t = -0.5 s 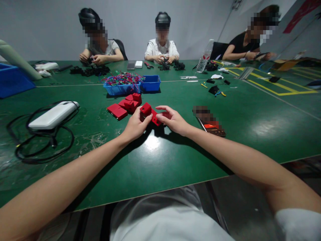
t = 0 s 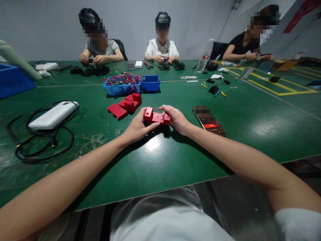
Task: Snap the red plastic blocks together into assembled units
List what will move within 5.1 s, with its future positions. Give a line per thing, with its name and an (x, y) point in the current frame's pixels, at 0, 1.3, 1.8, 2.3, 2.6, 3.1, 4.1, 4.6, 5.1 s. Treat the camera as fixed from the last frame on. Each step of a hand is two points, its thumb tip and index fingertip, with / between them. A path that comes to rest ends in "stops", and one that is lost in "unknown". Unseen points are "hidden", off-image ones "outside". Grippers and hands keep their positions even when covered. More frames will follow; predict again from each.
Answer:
left hand: (160, 124)/(154, 112) (161, 126)/(156, 115) (155, 129)/(159, 121) (158, 125)/(155, 118) (158, 125)/(155, 118) (161, 128)/(159, 125) (156, 118)/(151, 111) (152, 113)/(152, 113) (150, 116)/(151, 112)
right hand: (162, 105)/(159, 111) (162, 107)/(160, 110) (162, 107)/(160, 107) (159, 111)/(159, 107) (158, 112)/(157, 106) (156, 119)/(153, 112) (157, 120)/(152, 114) (152, 120)/(153, 114) (152, 119)/(154, 114)

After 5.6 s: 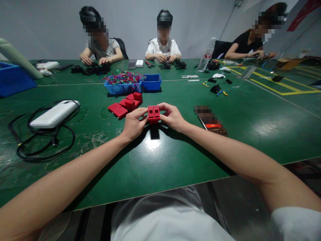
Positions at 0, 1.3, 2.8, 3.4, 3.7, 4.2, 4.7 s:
left hand: (151, 116)/(154, 110) (153, 112)/(155, 119) (151, 113)/(152, 120) stops
right hand: (155, 116)/(154, 110) (152, 111)/(156, 116) stops

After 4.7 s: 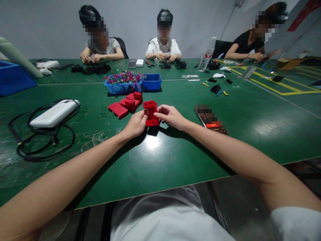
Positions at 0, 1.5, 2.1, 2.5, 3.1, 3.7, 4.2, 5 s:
red U-shaped plastic block: (151, 114) (157, 111) (157, 110) (157, 110) (154, 115) (152, 115) (150, 115) (148, 114)
flat red plastic block: (121, 112) hidden (150, 111) (149, 116) hidden hidden (157, 114) (161, 111)
left hand: (149, 113)/(152, 118) (137, 116)/(125, 113) (151, 123)/(153, 113) (150, 121)/(147, 110) (155, 129)/(148, 98) (155, 128)/(149, 99) (151, 128)/(148, 100) (151, 127)/(146, 99)
right hand: (153, 115)/(157, 114) (157, 109)/(158, 111) (157, 109)/(158, 110) (157, 107)/(158, 109) (154, 112)/(156, 112) (153, 114)/(155, 113) (156, 118)/(154, 108) (161, 99)/(162, 109)

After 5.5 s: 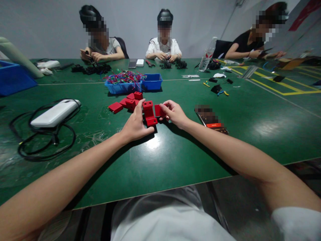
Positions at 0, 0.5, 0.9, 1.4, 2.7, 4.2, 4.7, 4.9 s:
right hand: (158, 104)/(162, 107) (159, 114)/(161, 107) (162, 114)/(162, 108) (162, 114)/(165, 106) (158, 115)/(161, 108) (158, 105)/(162, 109) (159, 109)/(158, 101) (157, 113)/(160, 102)

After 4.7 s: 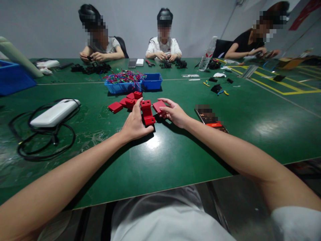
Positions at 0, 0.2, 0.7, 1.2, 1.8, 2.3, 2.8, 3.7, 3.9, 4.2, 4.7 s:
right hand: (159, 109)/(158, 100) (157, 113)/(160, 102) (156, 110)/(160, 103) (157, 115)/(158, 107) (157, 115)/(157, 108) (155, 114)/(155, 110) (155, 110)/(157, 110) (166, 98)/(161, 106) (164, 96)/(161, 107) (160, 97)/(159, 108) (155, 112)/(159, 108)

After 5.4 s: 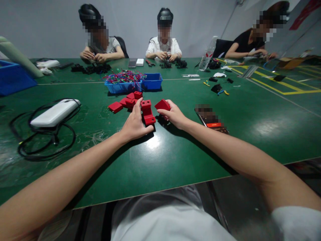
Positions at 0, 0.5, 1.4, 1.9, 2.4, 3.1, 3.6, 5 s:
flat red plastic block: (162, 106) (161, 107) (161, 106) (158, 110) (157, 111) stops
right hand: (157, 110)/(160, 106) (155, 115)/(157, 109) (158, 106)/(154, 101) (155, 110)/(151, 97) (154, 113)/(152, 97) (154, 110)/(151, 96) (155, 106)/(150, 98) (155, 105)/(153, 101)

